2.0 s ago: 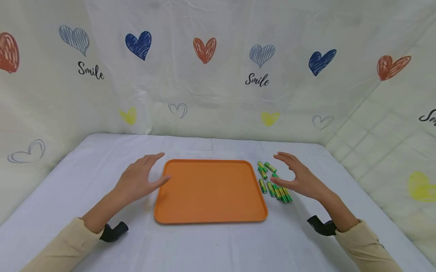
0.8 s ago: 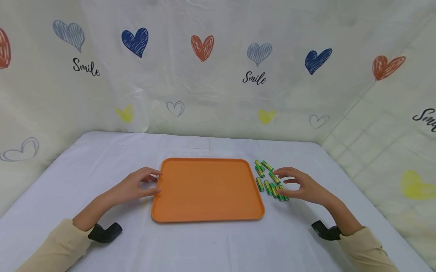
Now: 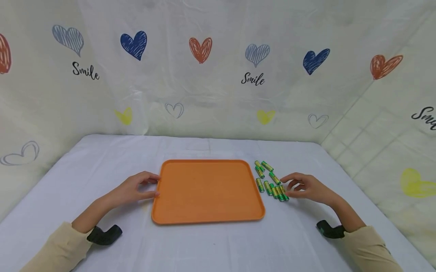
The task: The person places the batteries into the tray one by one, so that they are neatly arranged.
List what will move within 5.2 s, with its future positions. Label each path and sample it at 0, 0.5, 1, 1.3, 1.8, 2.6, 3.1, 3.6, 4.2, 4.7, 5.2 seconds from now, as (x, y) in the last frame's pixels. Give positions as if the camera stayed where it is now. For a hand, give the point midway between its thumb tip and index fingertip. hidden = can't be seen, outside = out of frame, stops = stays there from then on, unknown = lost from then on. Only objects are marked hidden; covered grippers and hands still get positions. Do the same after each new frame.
green and yellow battery: (284, 193) (284, 193) (284, 193) (284, 193) (283, 191) (279, 183) (272, 179) (262, 174) (246, 172) (237, 171) (228, 170)
right hand: (291, 188) (291, 193) (291, 194) (290, 194) (290, 192) (285, 185) (279, 180) (269, 175) (253, 173) (244, 172) (234, 171)

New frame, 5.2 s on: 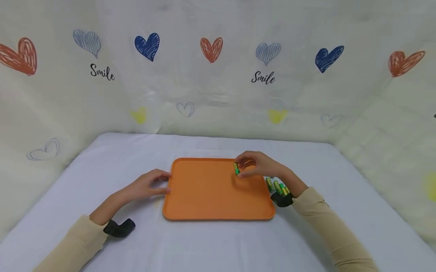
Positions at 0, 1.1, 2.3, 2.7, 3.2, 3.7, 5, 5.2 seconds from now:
green and yellow battery: (236, 168) (214, 164) (189, 167) (181, 170) (175, 175) stops
right hand: (243, 170) (221, 166) (195, 168) (187, 170) (180, 175) (178, 175) (183, 174) (184, 173)

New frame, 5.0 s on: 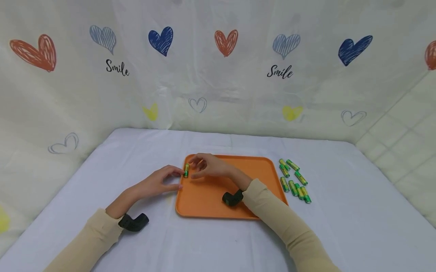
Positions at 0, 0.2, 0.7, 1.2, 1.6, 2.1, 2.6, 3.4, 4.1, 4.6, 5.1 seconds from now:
right hand: (195, 171) (197, 170) (202, 170) (212, 172) (225, 173) (238, 172) (258, 170) (283, 168) (303, 172) (307, 175) (307, 180)

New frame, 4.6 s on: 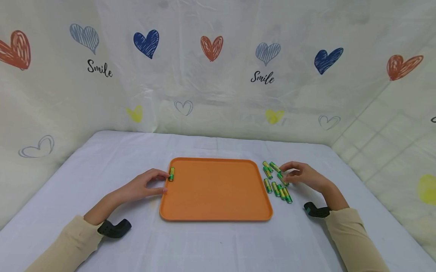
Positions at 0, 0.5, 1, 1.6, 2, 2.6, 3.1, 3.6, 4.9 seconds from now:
green and yellow battery: (283, 179) (283, 179) (282, 178) (282, 178) (282, 178) (282, 174) (276, 169) (266, 166) (239, 159)
right hand: (288, 175) (289, 180) (289, 180) (289, 180) (289, 180) (288, 175) (282, 170) (272, 168) (245, 161)

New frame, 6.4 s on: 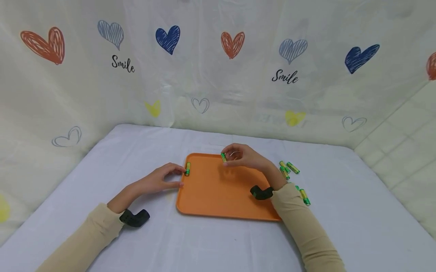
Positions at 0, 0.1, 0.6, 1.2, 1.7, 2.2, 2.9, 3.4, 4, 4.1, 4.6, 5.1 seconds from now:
green and yellow battery: (224, 158) (222, 159) (211, 164) (199, 166) (194, 168) (191, 169) stops
right hand: (229, 160) (227, 161) (216, 164) (203, 168) (198, 170) (196, 170) (197, 170) (201, 172) (208, 171) (209, 171) (223, 168) (242, 168)

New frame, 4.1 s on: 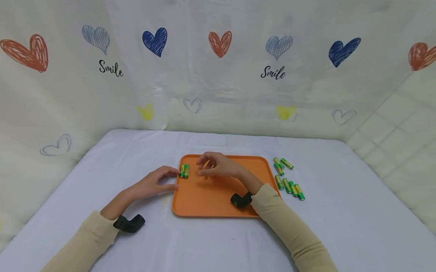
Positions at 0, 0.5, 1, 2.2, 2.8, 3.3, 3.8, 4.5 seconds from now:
right hand: (204, 170) (218, 167) (237, 165) (283, 169) (296, 183) (304, 196) (304, 200) (305, 194)

